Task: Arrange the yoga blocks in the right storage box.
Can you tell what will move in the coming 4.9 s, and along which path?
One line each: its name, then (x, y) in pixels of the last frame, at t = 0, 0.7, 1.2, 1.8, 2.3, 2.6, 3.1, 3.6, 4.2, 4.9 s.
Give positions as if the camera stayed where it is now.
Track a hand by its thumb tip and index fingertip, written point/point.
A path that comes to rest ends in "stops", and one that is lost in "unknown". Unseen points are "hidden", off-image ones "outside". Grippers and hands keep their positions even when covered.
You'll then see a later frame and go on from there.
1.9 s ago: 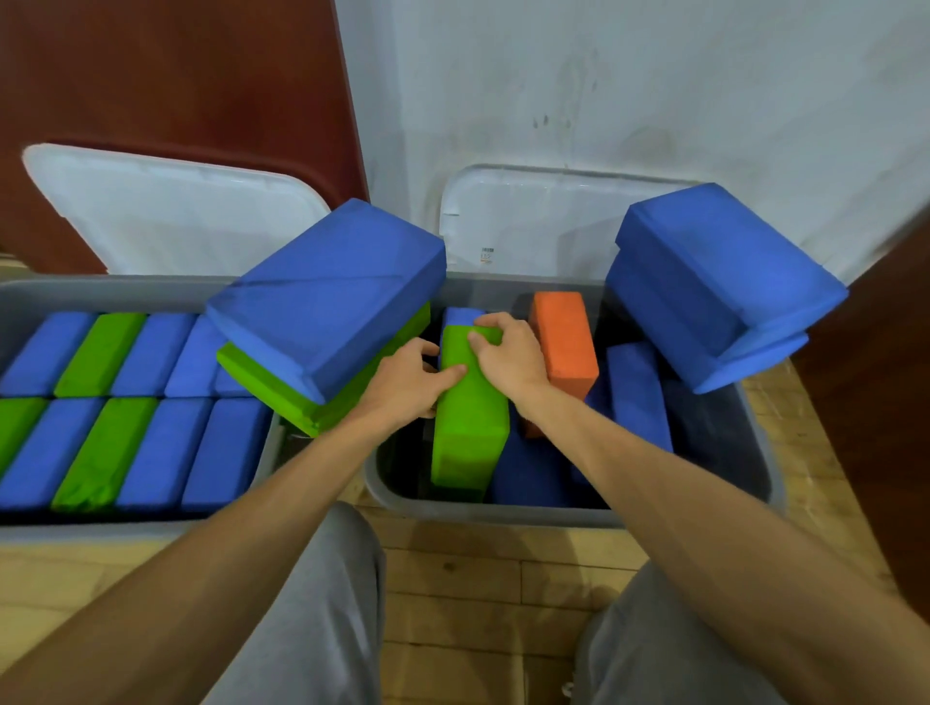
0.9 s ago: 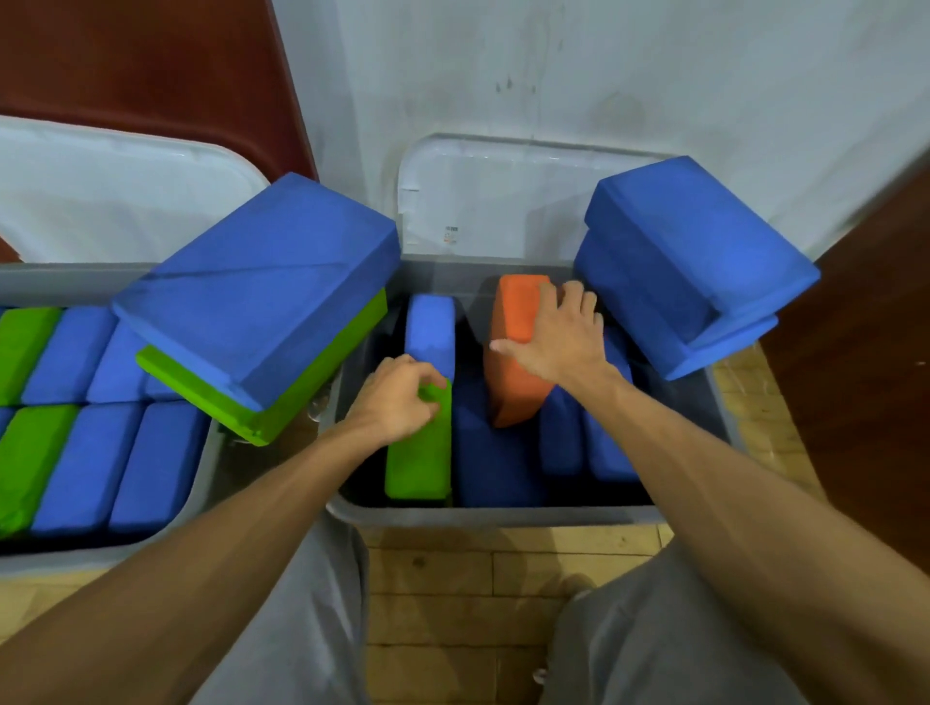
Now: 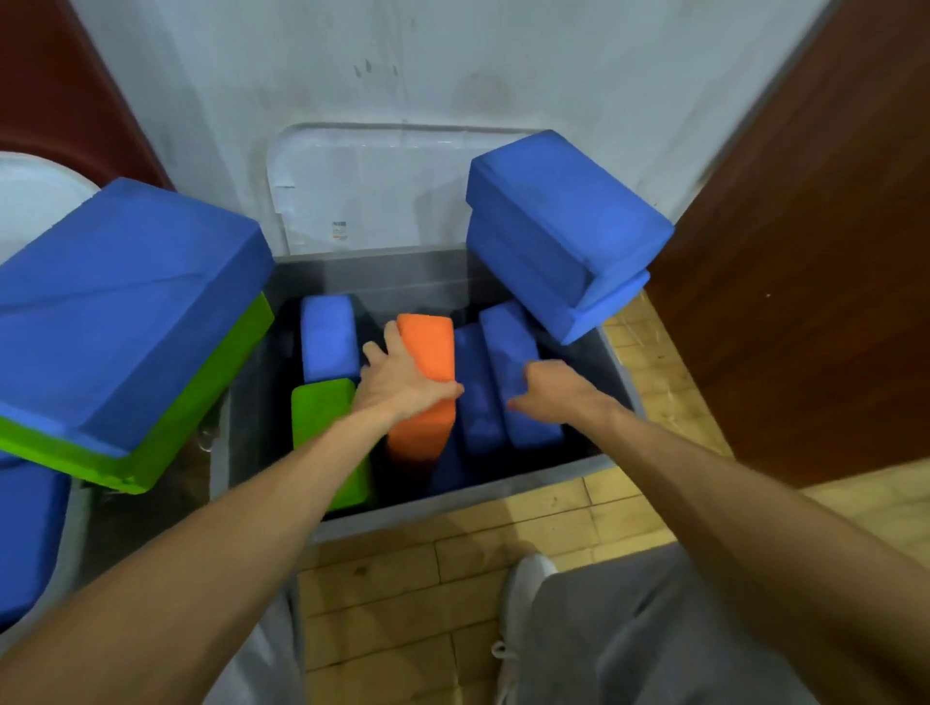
orange yoga block: (424, 384) (430, 383) (424, 383) (423, 389) (430, 389) (418, 387) (394, 387) (420, 372) stops
blue yoga block: (517, 371) (541, 371) (540, 379) (545, 382) (543, 390) (537, 397) (521, 395) (582, 365) (605, 365) (577, 358)
left hand: (460, 388)/(387, 324) (467, 392)/(391, 353) (459, 386)/(414, 316) (461, 394)/(418, 323) (472, 392)/(426, 325) (457, 389)/(415, 323) (420, 382)/(390, 318) (514, 409)/(465, 396) (517, 392)/(469, 371) (506, 405)/(469, 377)
right hand: (505, 400)/(525, 382) (520, 404)/(577, 354) (528, 418)/(584, 362) (535, 389)/(603, 361) (533, 398)/(588, 356) (525, 390)/(590, 344) (506, 402)/(562, 347) (534, 385)/(569, 353) (546, 365)/(578, 351) (552, 366)/(566, 353)

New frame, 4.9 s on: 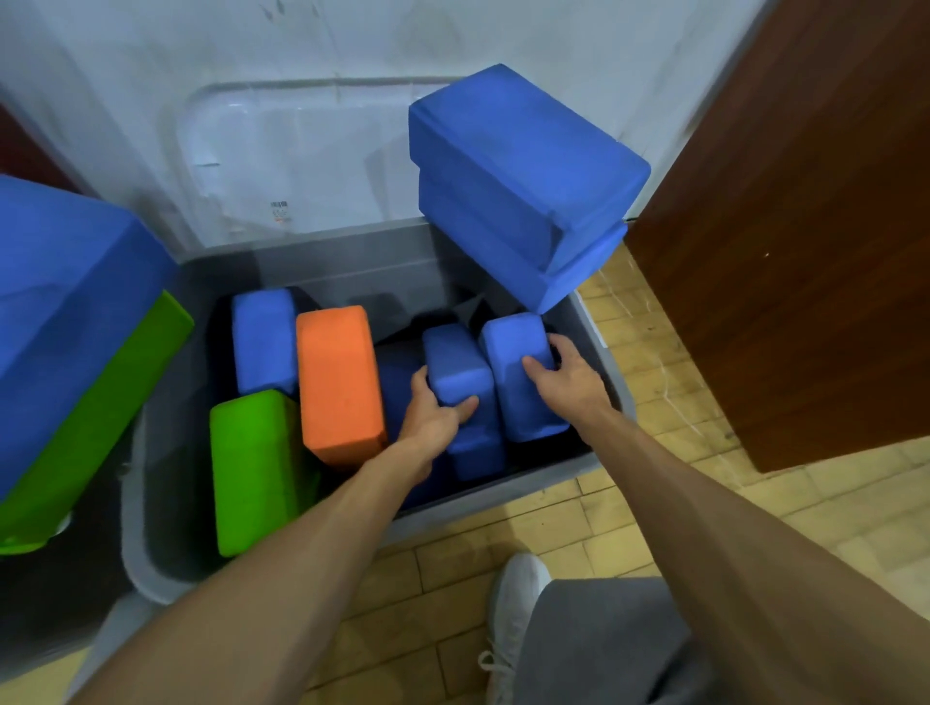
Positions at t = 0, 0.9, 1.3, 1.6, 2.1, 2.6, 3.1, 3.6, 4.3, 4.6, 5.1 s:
green yoga block: (257, 465) (257, 465) (257, 465) (257, 465) (257, 465) (257, 465) (257, 465) (257, 465) (257, 465) (257, 465) (278, 485)
orange yoga block: (340, 382) (340, 382) (340, 382) (339, 392) (314, 360) (344, 337) (301, 235) outside outside stops
blue yoga block: (523, 374) (540, 394) (523, 392) (531, 378) stops
blue yoga block: (462, 392) (483, 399) (457, 379) stops
blue yoga block: (400, 385) (400, 385) (400, 385) (400, 385) (400, 385) (400, 385) (400, 385) (400, 385) (400, 385) (400, 385) (390, 439)
left hand: (477, 402)/(435, 372) (469, 361)/(451, 344) (387, 309)/(386, 281) (390, 388)/(300, 363) (339, 348)/(301, 295) (359, 326)/(339, 268) (170, 202)/(131, 176) outside (151, 328)/(195, 316) (289, 387)/(284, 349) (276, 373)/(274, 351)
right hand: (525, 356)/(542, 338) (557, 394)/(565, 342) (530, 370)/(521, 347) (462, 363)/(457, 363) (409, 362)/(416, 330) (440, 349)/(431, 342) (394, 261)/(422, 288) outside/(81, 89) (315, 261)/(324, 275) (382, 354)/(388, 360) (357, 389)/(352, 359)

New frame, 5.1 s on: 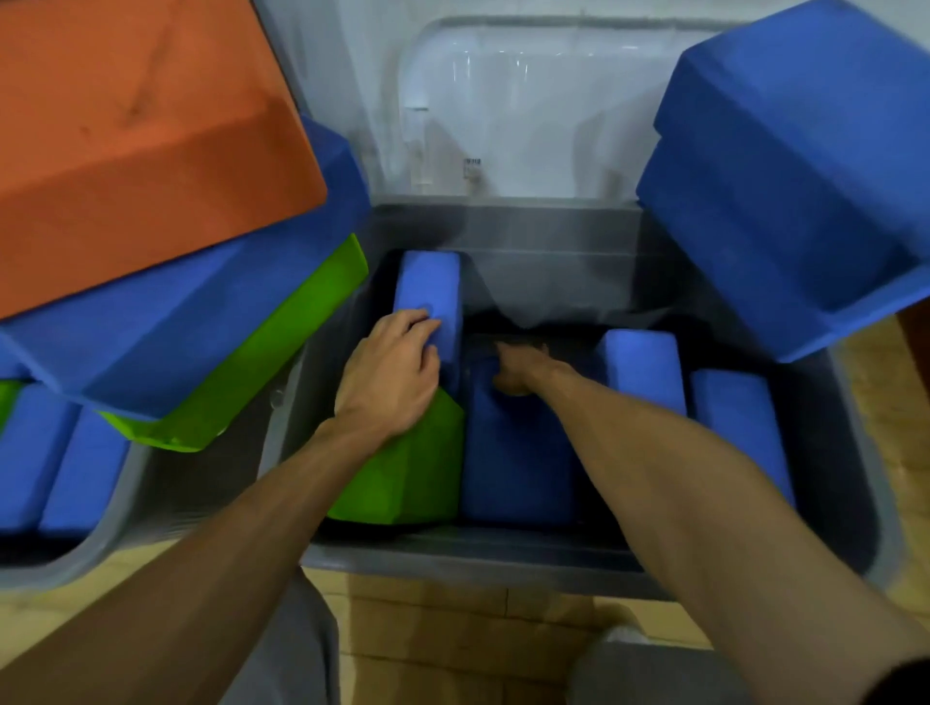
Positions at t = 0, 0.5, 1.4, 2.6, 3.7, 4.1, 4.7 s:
green yoga block: (404, 468) (409, 478) (425, 455) (410, 454) stops
orange yoga block: (131, 138) (131, 138) (131, 138) (131, 138) (83, 131) (57, 45) (731, 202)
blue yoga block: (642, 375) (642, 375) (642, 375) (661, 442) (652, 518) (644, 577) (644, 577)
blue yoga block: (517, 443) (525, 439) (494, 446) (517, 444) (487, 455) stops
left hand: (428, 343)/(432, 319) (441, 366)/(440, 334) (436, 421)/(421, 361) (563, 410)/(527, 364) (41, 93)/(67, 17) outside (657, 231)/(677, 150)
right hand: (497, 378)/(499, 343) (507, 397)/(509, 343) (475, 415)/(553, 365) (617, 441)/(705, 355) (221, 4)/(305, 121) outside/(274, 39) (790, 151)/(904, 139)

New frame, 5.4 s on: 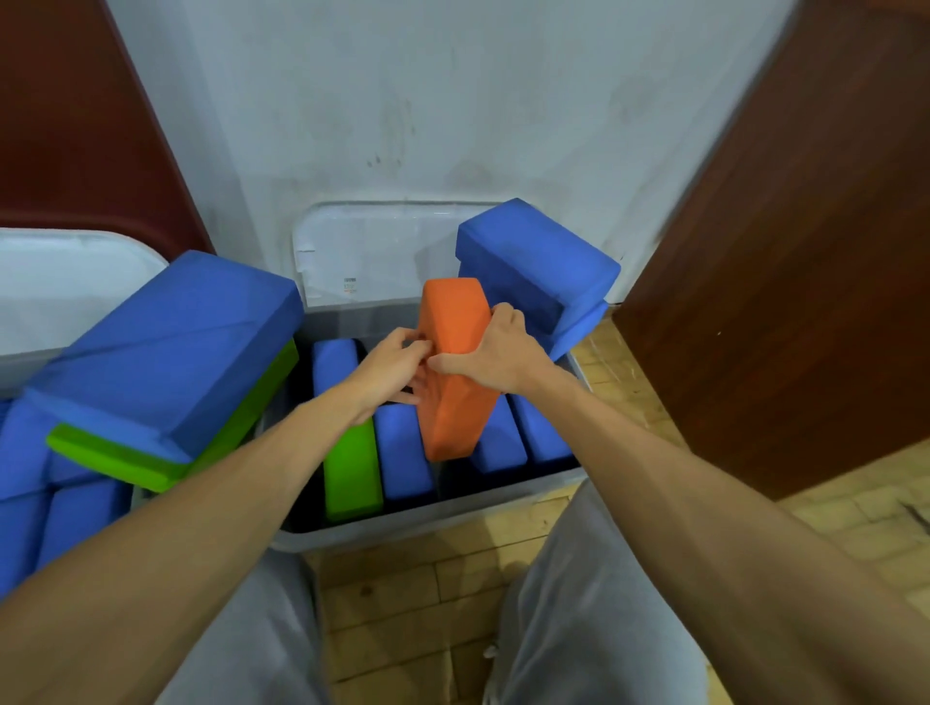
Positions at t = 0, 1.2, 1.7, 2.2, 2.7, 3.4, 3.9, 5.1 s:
orange yoga block: (456, 368) (437, 396) (437, 412) stops
blue yoga block with a crease: (167, 353) (167, 353) (187, 351) (301, 306) (392, 331) (392, 330) (391, 348) (391, 380)
green yoga block: (167, 462) (167, 462) (167, 462) (167, 462) (167, 462) (167, 462) (167, 462) (355, 301)
left hand: (429, 342)/(430, 338) (398, 400)/(406, 387) (142, 353)/(96, 316) (288, 307)/(269, 307) (420, 368)/(378, 324) (385, 317)/(363, 321) (377, 363)/(367, 362) (369, 316)/(336, 303)
right hand: (428, 361)/(491, 312) (452, 415)/(451, 417) (211, 346)/(248, 361) (315, 253)/(360, 264) (440, 319)/(431, 330) (398, 318)/(402, 338) (403, 342)/(415, 366) (394, 263)/(414, 284)

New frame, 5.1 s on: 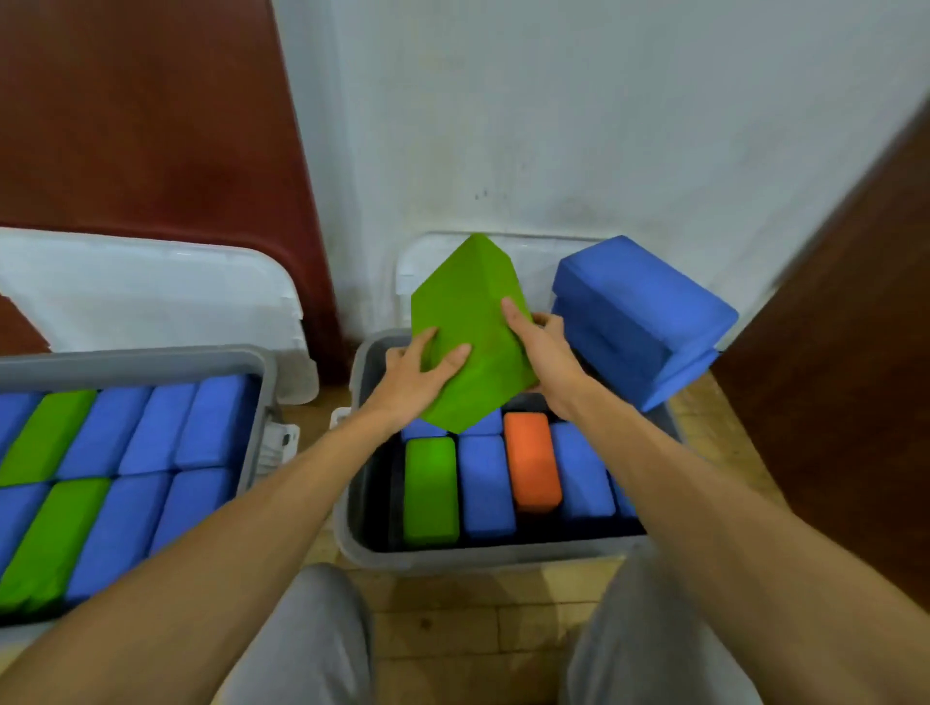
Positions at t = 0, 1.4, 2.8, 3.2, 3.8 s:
orange yoga block: (532, 461) (526, 459) (537, 481) stops
green yoga block: (471, 331) (427, 364) (541, 357) (537, 369) (538, 404)
blue yoga block: (622, 366) (622, 366) (622, 366) (622, 366) (606, 352)
left hand: (471, 345)/(437, 328) (402, 367)/(388, 374) (542, 359)/(512, 341) (527, 374)/(517, 358) (582, 323)/(584, 303)
right hand: (501, 295)/(516, 317) (497, 461)/(538, 424) (548, 341)/(536, 348) (536, 357)/(538, 378) (652, 290)/(658, 278)

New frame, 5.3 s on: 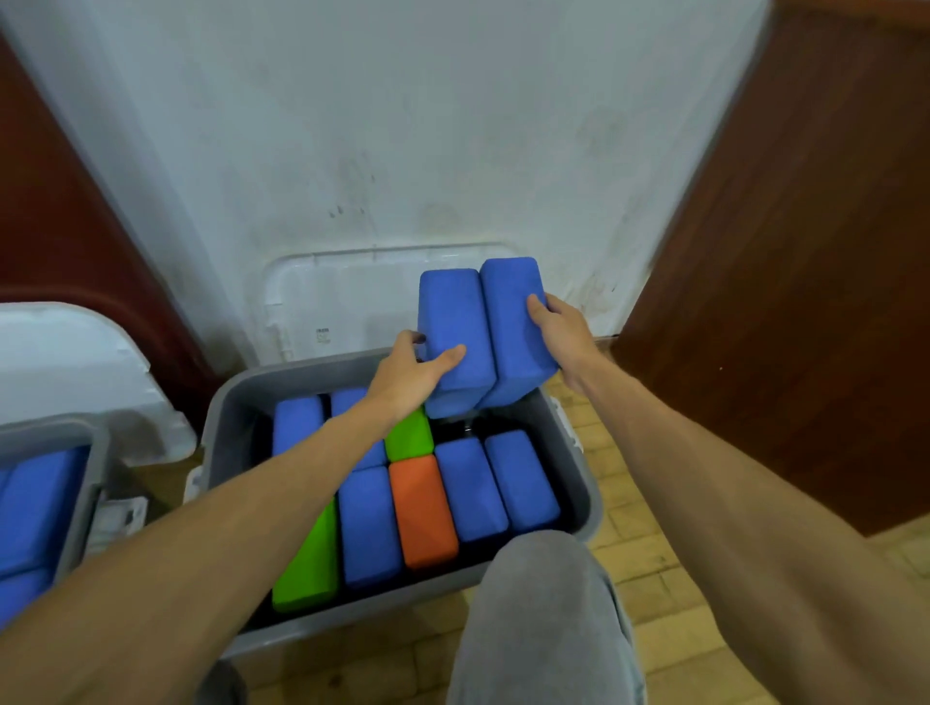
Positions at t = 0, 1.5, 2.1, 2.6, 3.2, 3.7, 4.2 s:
blue yoga block: (517, 326) (504, 372) (485, 385) stops
blue yoga block: (456, 337) (458, 375) (439, 392) stops
left hand: (464, 344)/(431, 339) (454, 368)/(435, 365) (438, 394)/(410, 383) (450, 411)/(442, 373) (459, 452)/(438, 380) (457, 473)/(431, 396) (462, 487)/(435, 398)
right hand: (527, 295)/(517, 296) (512, 352)/(521, 341) (487, 379)/(505, 358) (501, 430)/(499, 399) (489, 452)/(488, 392) (492, 471)/(513, 398) (487, 465)/(505, 405)

